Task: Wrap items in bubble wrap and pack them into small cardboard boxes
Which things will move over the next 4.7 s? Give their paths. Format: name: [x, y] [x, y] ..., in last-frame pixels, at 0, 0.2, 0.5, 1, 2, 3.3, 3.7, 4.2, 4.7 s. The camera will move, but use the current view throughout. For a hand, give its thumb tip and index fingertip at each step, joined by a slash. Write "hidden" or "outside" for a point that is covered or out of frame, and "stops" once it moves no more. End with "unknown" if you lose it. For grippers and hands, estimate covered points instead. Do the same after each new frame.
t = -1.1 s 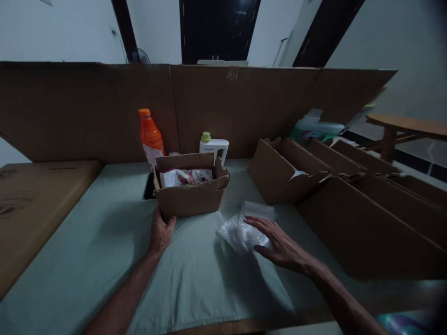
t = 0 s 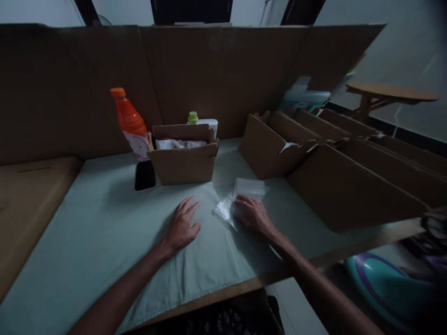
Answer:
clear bubble wrap sheet: [239, 201] [231, 202] [212, 217] [204, 252] [201, 263] [197, 264] [195, 254] [196, 239] [198, 234]
left hand: [196, 220]/[199, 202] [212, 224]/[218, 211] [191, 240]/[195, 243] [188, 284]/[189, 281] [186, 264]/[187, 242] [179, 277]/[185, 260] [175, 268]/[182, 260] [181, 258]/[184, 239] [183, 255]/[184, 234]
right hand: [236, 213]/[232, 203] [228, 213]/[222, 209] [209, 226]/[202, 223] [203, 213]/[199, 212] [211, 228]/[208, 223] [218, 254]/[208, 248] [212, 296]/[197, 295] [211, 272]/[208, 267] [204, 277]/[197, 275]

